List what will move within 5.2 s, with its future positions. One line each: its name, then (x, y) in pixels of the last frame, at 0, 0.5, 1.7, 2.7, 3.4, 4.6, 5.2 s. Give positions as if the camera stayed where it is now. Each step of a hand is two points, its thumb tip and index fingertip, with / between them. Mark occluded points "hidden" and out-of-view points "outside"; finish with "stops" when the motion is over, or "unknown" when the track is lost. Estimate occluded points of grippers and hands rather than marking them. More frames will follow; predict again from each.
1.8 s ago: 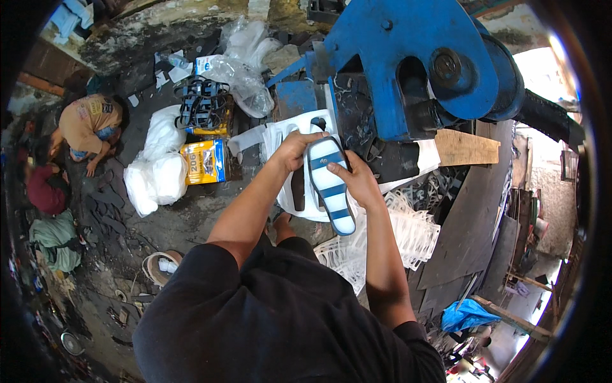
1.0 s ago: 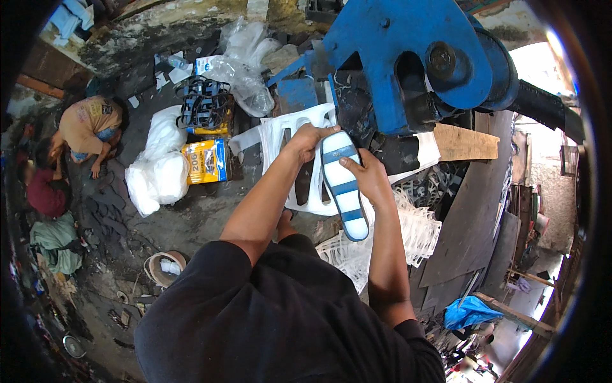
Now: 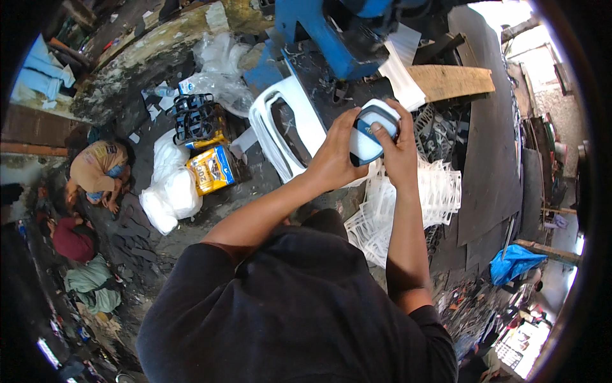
blue sole-shaped cutting die: (371, 134) (402, 180) (334, 167) (414, 134) (399, 167) (288, 119) (287, 127)
stack of white foam sheets: (308, 124) (308, 124) (308, 124) (331, 140) (330, 147) (334, 147) (333, 152)
white foam sole cutouts: (373, 129) (407, 173) (355, 162) hidden hidden hidden hidden
left hand: (367, 165)/(358, 110) (390, 198)/(403, 161) (342, 177)/(333, 158) (294, 127)/(277, 115) (275, 95)/(269, 76) (277, 135)/(279, 133) (274, 140)/(277, 138)
right hand: (376, 126)/(391, 105) (416, 173)/(414, 168) (359, 158)/(368, 156) (405, 167)/(420, 143) (387, 193)/(402, 169) (288, 121)/(286, 130) (286, 128)/(283, 135)

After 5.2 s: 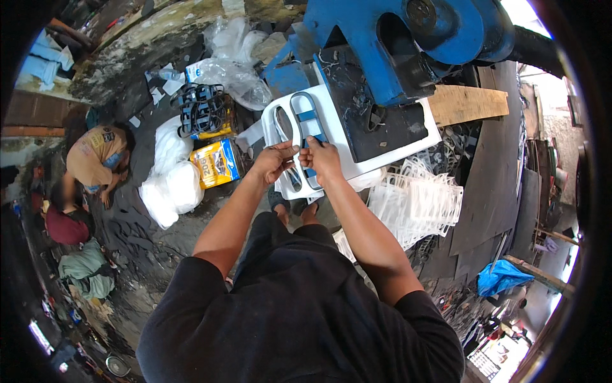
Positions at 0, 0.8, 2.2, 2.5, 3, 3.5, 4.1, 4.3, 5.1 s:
blue sole-shaped cutting die: (309, 134) (291, 122) hidden hidden hidden hidden hidden hidden hidden
stack of white foam sheets: (354, 167) (324, 152) (325, 169) (327, 165) stops
left hand: (295, 148)/(297, 144) (274, 127)/(276, 122) (317, 87)/(316, 80) (319, 77)/(320, 74) (315, 76)/(316, 76) (315, 86)/(317, 74) (319, 76)/(315, 73) (318, 75)/(316, 73) (313, 85)/(319, 98)
right hand: (309, 138)/(305, 145) (369, 150)/(365, 147) (339, 162)/(351, 154) (333, 159)/(358, 155) (334, 155)/(357, 152) (337, 159)/(360, 150) (347, 160)/(366, 149) (346, 161)/(364, 150) (370, 155)/(365, 154)

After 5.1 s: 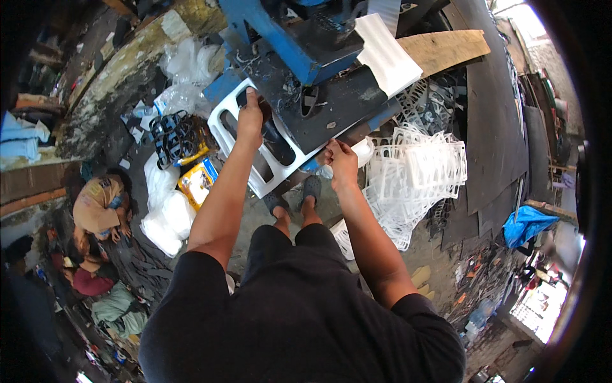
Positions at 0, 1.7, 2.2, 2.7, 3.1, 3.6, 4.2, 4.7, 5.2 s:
blue sole-shaped cutting die: hidden hidden hidden hidden hidden (279, 140) (244, 141) (209, 143) (315, 152)
stack of white foam sheets: (296, 158) (426, 60) (426, 60) (426, 60) (426, 60) (378, 142) (353, 144) (402, 180) (402, 180)
white foam sole cutouts: hidden hidden hidden hidden hidden (279, 140) (227, 152) (236, 151) (331, 139)
left hand: (249, 90)/(263, 99) (462, 144)/(458, 134) unknown
right hand: (333, 141)/(328, 141) (418, 135)/(446, 140) unknown

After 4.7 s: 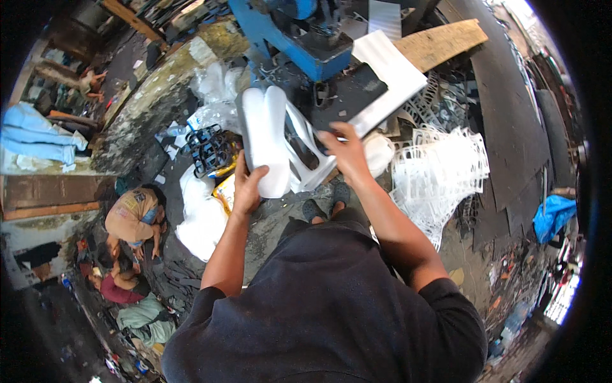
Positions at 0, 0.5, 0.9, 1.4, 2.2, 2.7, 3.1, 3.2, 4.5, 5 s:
blue sole-shaped cutting die: (244, 134) (328, 126) (365, 131) (395, 149) (379, 182) (367, 180) hidden hidden (355, 175) (426, 142)
white foam sole cutouts: (267, 141) (339, 114) (370, 118) (398, 140) (371, 162) hidden hidden hidden hidden hidden
left hand: (265, 168)/(249, 148) (338, 155)/(316, 113) (376, 153)/(353, 110) (402, 160)/(389, 131) (384, 189)/(372, 174) (373, 190)/(360, 174) (355, 182)/(349, 179) (354, 179)/(347, 175) (370, 177)/(351, 168) (429, 179)/(420, 155)
right hand: (320, 136)/(335, 126) (331, 138)/(350, 104) (372, 128)/(384, 97) (401, 141)/(401, 133) (384, 156)/(380, 150) (376, 156)/(370, 149) (366, 174)/(359, 174) (366, 176)/(360, 176) (385, 162)/(387, 172) (443, 137)/(426, 135)

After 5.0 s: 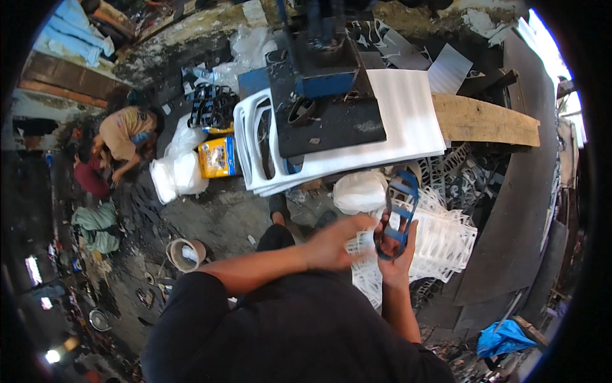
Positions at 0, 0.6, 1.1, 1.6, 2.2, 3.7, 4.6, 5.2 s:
blue sole-shaped cutting die: (397, 215) (366, 206) (320, 205) (257, 139) (268, 127) hidden hidden hidden
stack of white foam sheets: (344, 161) (333, 164) (338, 169) (346, 171) (340, 175) (318, 180) (307, 179) (313, 183)
left hand: (368, 256)/(375, 228) (269, 185)/(260, 179) (285, 132)/(285, 132) (265, 136)/(272, 138) (259, 136)/(266, 136) (282, 77)/(281, 79) (286, 100)/(294, 83) (289, 99)/(298, 82)
right hand: (419, 223)/(401, 209) (368, 218)/(379, 199) (315, 221)/(334, 198) (251, 177)/(266, 155) (261, 159)/(268, 154) (312, 171)/(313, 166) (298, 164)/(315, 158) (304, 161)/(329, 154)

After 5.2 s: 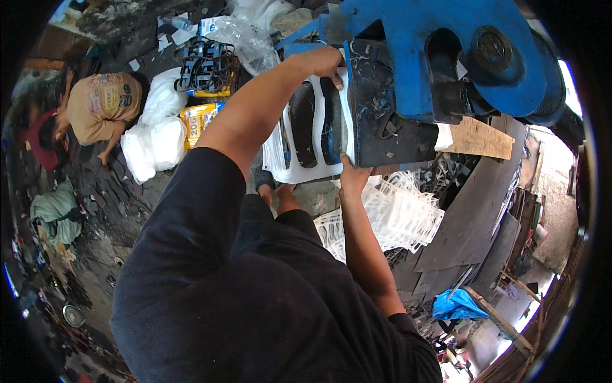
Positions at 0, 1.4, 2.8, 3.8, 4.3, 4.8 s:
stack of white foam sheets: (330, 168) (328, 165) (328, 143) (519, 231) stops
long black press lever: (569, 124) (569, 124) (569, 124) (476, 163) hidden hidden
left hand: (337, 86)/(346, 69) (330, 65)/(327, 61) (345, 69)/(337, 74) (470, 219)/(469, 210) unknown
right hand: (342, 154)/(365, 150) (356, 164)/(370, 157) (388, 157)/(385, 157) (445, 205)/(463, 218) unknown

